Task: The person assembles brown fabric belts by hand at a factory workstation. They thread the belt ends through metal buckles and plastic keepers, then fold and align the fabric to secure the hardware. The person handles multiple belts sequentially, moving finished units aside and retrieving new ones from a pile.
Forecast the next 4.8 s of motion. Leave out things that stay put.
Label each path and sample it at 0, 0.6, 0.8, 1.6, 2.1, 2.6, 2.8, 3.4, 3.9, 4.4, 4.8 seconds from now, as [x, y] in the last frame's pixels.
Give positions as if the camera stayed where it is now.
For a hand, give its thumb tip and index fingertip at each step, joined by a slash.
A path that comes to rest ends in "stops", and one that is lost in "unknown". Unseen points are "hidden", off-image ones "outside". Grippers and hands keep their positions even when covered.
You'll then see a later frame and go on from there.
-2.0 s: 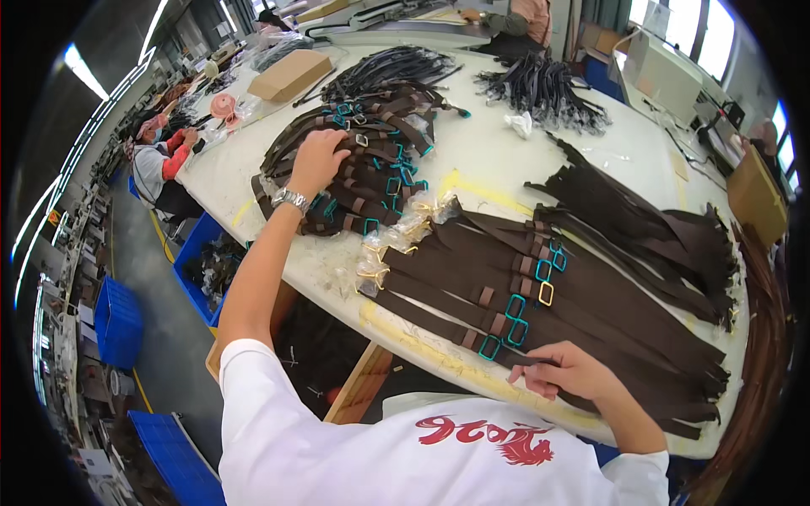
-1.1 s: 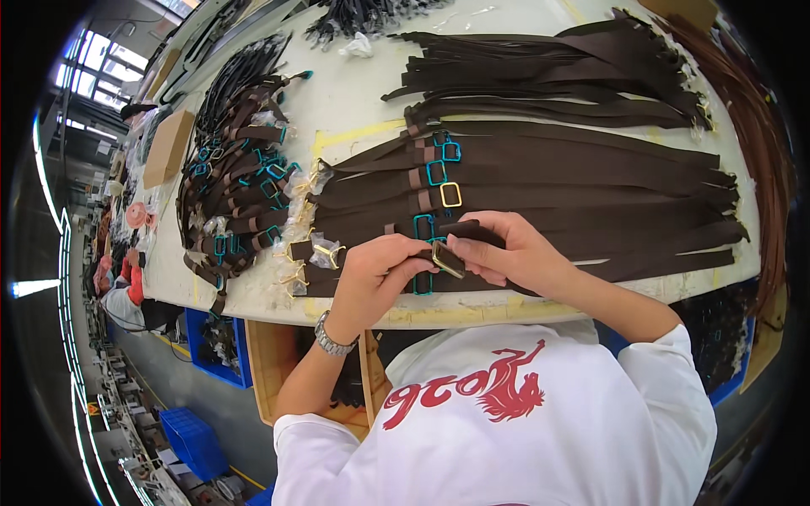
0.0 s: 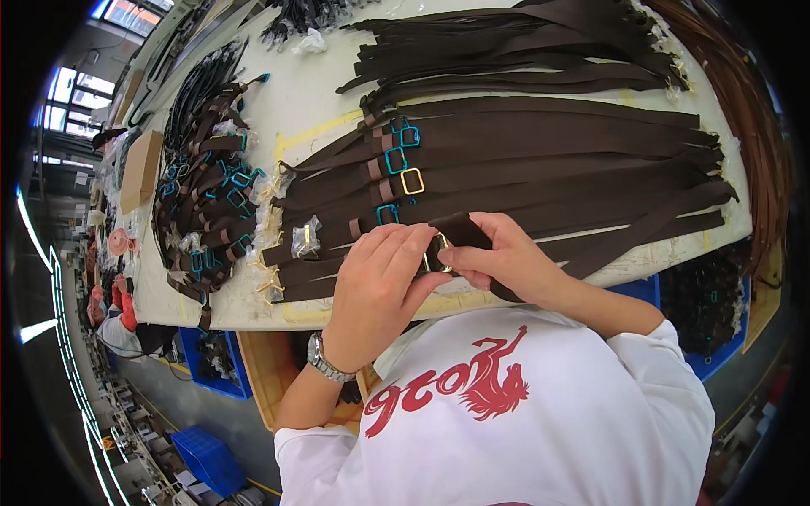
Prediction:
short brown strap with gold buckle: [433, 254] [414, 262] [415, 270] [437, 320] [438, 325] [442, 334] [438, 322] [434, 307] [408, 273] [414, 272] [415, 274]
long brown fabric strap: [605, 249] [608, 266] [597, 275] [573, 284] [569, 290] [572, 288] [571, 284] [574, 283] [562, 273] [557, 272] [553, 273]
left hand: [440, 279]/[430, 233] [422, 285]/[416, 234] [419, 295]/[417, 242] [441, 350]/[442, 296] [445, 350]/[437, 306] [445, 358]/[444, 315] [441, 351]/[439, 302] [426, 329]/[439, 288] [397, 304]/[407, 275] [397, 302]/[406, 278] [406, 296]/[403, 283]
right hand: [442, 253]/[441, 256] [442, 266]/[442, 299] [439, 271]/[437, 305] [448, 323]/[465, 348] [453, 326]/[458, 347] [455, 335]/[458, 355] [452, 325]/[455, 343] [446, 313]/[415, 274] [421, 289]/[405, 257] [417, 295]/[403, 263] [422, 289]/[414, 254]

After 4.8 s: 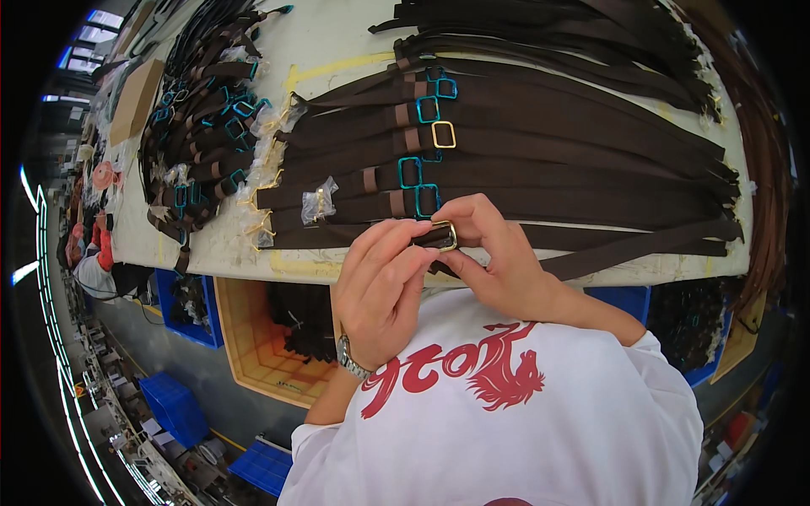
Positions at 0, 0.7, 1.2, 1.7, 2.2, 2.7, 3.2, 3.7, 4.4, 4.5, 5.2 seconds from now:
short brown strap with gold buckle: [438, 237] [432, 237] [429, 274] [431, 268] [445, 288] [451, 290] [440, 270] [459, 222] [568, 117] [514, 165] [444, 268]
long brown fabric strap: [586, 262] [582, 265] [588, 269] [583, 252] [598, 280] [598, 286] [585, 259] [612, 240] [467, 160] [450, 189] [564, 246]
left hand: [423, 259]/[426, 244] [427, 258]/[424, 244] [432, 309]/[434, 245] [444, 306]/[433, 244] [456, 321]/[451, 266] [462, 324]/[460, 271] [445, 303]/[448, 245] [387, 236]/[372, 224] [359, 202]/[372, 194] [376, 221]/[384, 212] [402, 281]/[405, 279]
right hand: [440, 254]/[441, 214] [446, 252]/[442, 232] [447, 280]/[456, 260] [454, 278]/[472, 255] [462, 288]/[465, 306] [462, 295]/[468, 318] [454, 283]/[438, 245] [437, 264]/[431, 214] [542, 142]/[526, 99] [480, 189]/[487, 163] [436, 278]/[419, 272]

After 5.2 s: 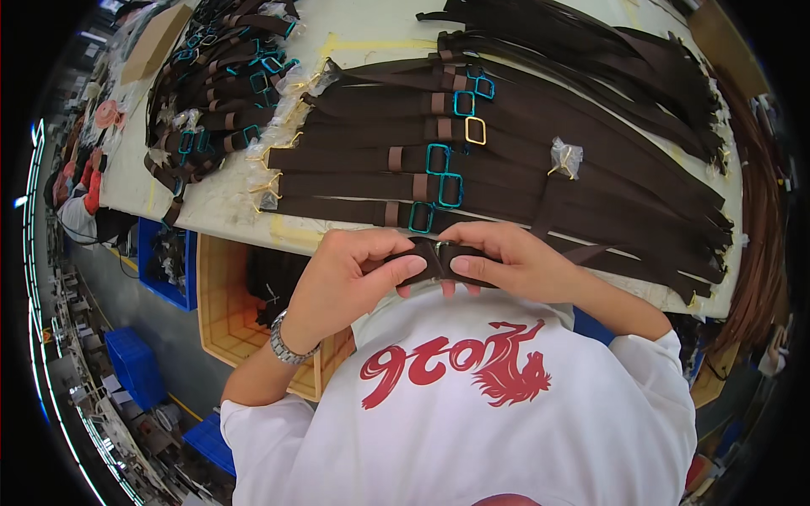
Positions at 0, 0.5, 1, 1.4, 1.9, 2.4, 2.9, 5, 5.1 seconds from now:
short brown strap with gold buckle: [458, 258] [458, 285] [461, 299] [463, 280] [468, 292] [475, 294] [474, 303] [518, 217] [520, 214]
long brown fabric strap: [577, 256] [563, 270] [557, 269] [561, 269] [566, 271] [570, 273] [567, 275] [499, 274] [500, 271]
left hand: [415, 263]/[416, 263] [421, 280]/[421, 293] [434, 306]/[429, 320] [428, 281]/[429, 295] [435, 305]/[435, 310] [445, 296]/[459, 307] [439, 313]/[449, 292] [480, 264]/[476, 251] [480, 267]/[477, 251]
right hand: [451, 266]/[431, 258] [453, 290]/[436, 279] [457, 303]/[443, 287] [453, 311]/[439, 255] [457, 323]/[440, 270] [459, 330]/[449, 279] [454, 344]/[437, 301] [481, 235]/[482, 239] [480, 234]/[482, 237]

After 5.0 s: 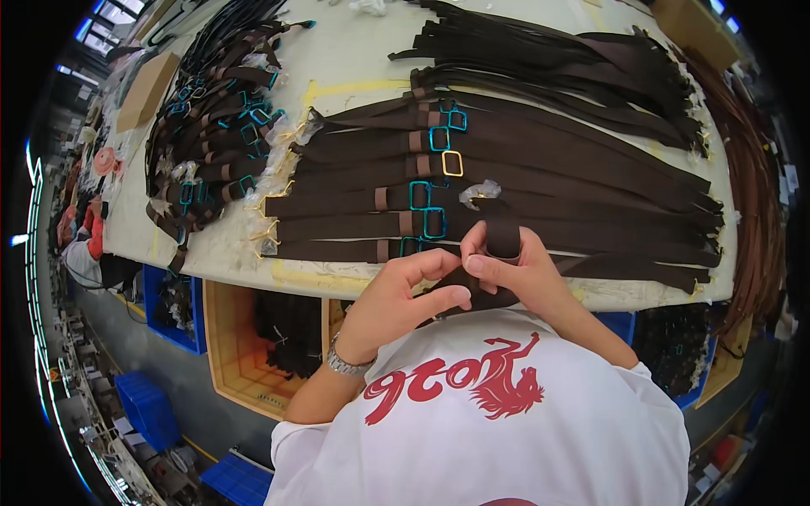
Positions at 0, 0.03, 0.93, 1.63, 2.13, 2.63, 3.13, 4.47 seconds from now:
short brown strap with gold buckle: [499, 240] [500, 238] [490, 225] [491, 219] [491, 218] [484, 230] [451, 282] [438, 364]
long brown fabric strap: [487, 296] [489, 293] [559, 269] [556, 269] [556, 266] [566, 273] [578, 270] [563, 281]
left hand: [468, 288]/[465, 277] [469, 291]/[465, 277] [468, 271]/[474, 269] [470, 259]/[467, 243] [463, 262]/[457, 257] [445, 271]/[447, 248] [408, 268]/[397, 284] [405, 363]/[394, 353]
right hand: [466, 261]/[468, 265] [464, 261]/[468, 264] [493, 210]/[464, 249] [476, 227]/[440, 238] [481, 216]/[441, 236] [464, 249]/[434, 253] [440, 312]/[438, 284] [488, 365]/[487, 360]

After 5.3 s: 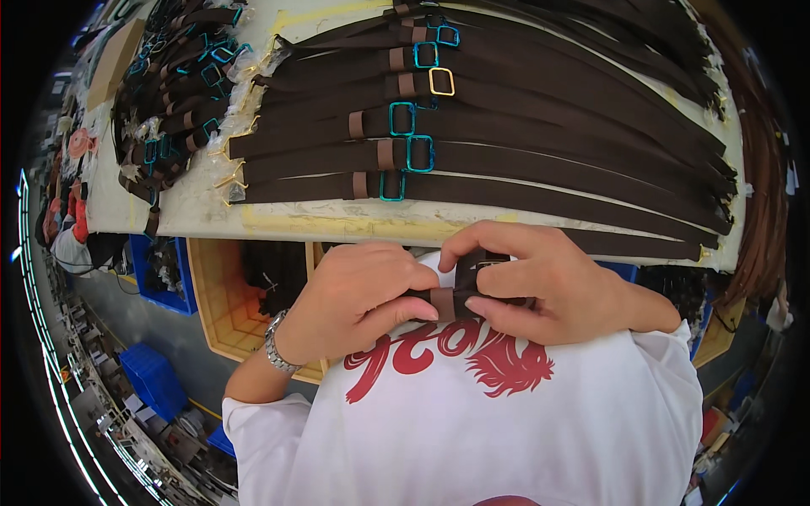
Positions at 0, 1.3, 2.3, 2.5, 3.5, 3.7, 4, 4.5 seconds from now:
short brown strap with gold buckle: [443, 305] [430, 299] [428, 288] [406, 291] [440, 296] [447, 305] [435, 317] [429, 323]
long brown fabric strap: [601, 243] [637, 263] [499, 280] [494, 279] [508, 293] [512, 299] [498, 307] [506, 303]
left hand: [432, 321]/[425, 290] [424, 324]/[443, 264] [421, 326]/[411, 281] [392, 317]/[386, 283] [453, 343]/[453, 270] [459, 337]/[452, 279] [445, 343]/[436, 290] [411, 341]/[405, 312]
right hand: [482, 317]/[505, 309] [443, 305]/[452, 314] [464, 320]/[458, 289] [446, 312]/[452, 296] [470, 296]/[479, 329] [475, 299]/[489, 331] [480, 303]/[494, 335] [458, 339]/[464, 337]

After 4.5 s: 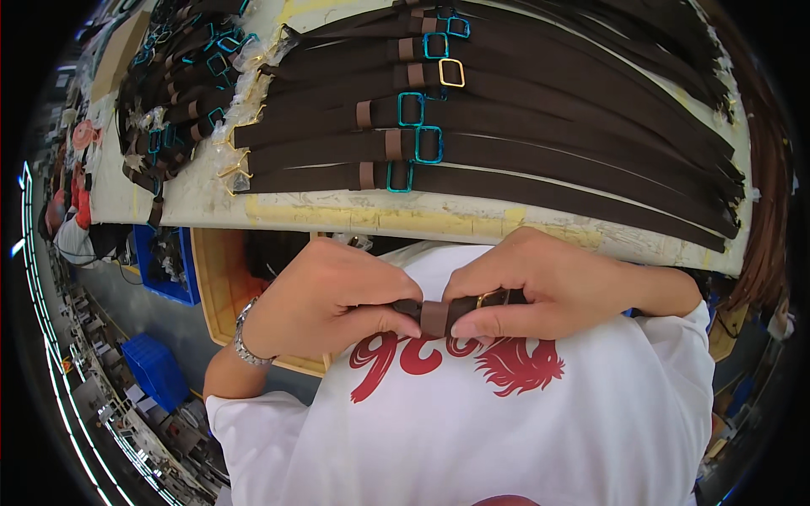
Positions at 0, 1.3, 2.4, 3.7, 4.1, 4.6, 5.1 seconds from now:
short brown strap with gold buckle: [434, 318] [357, 171] [322, 181] stops
long brown fabric strap: [513, 299] [553, 200] [555, 191] stops
long brown fabric strap: hidden hidden outside [641, 254] [607, 291] [534, 255] [540, 240]
short brown strap with teal buckle: hidden hidden hidden hidden hidden [171, 142] [151, 66]
left hand: [417, 336]/[411, 305] [258, 154]/[249, 157] [423, 175]/[429, 167] [448, 75]/[473, 93] [402, 141]/[412, 158] [172, 148]/[167, 125] [150, 70]/[156, 62]
right hand: [465, 335]/[470, 332] [734, 216]/[735, 216] outside [531, 77]/[491, 81] [370, 38]/[358, 93] [454, 123]/[446, 150] [468, 107]/[461, 148]

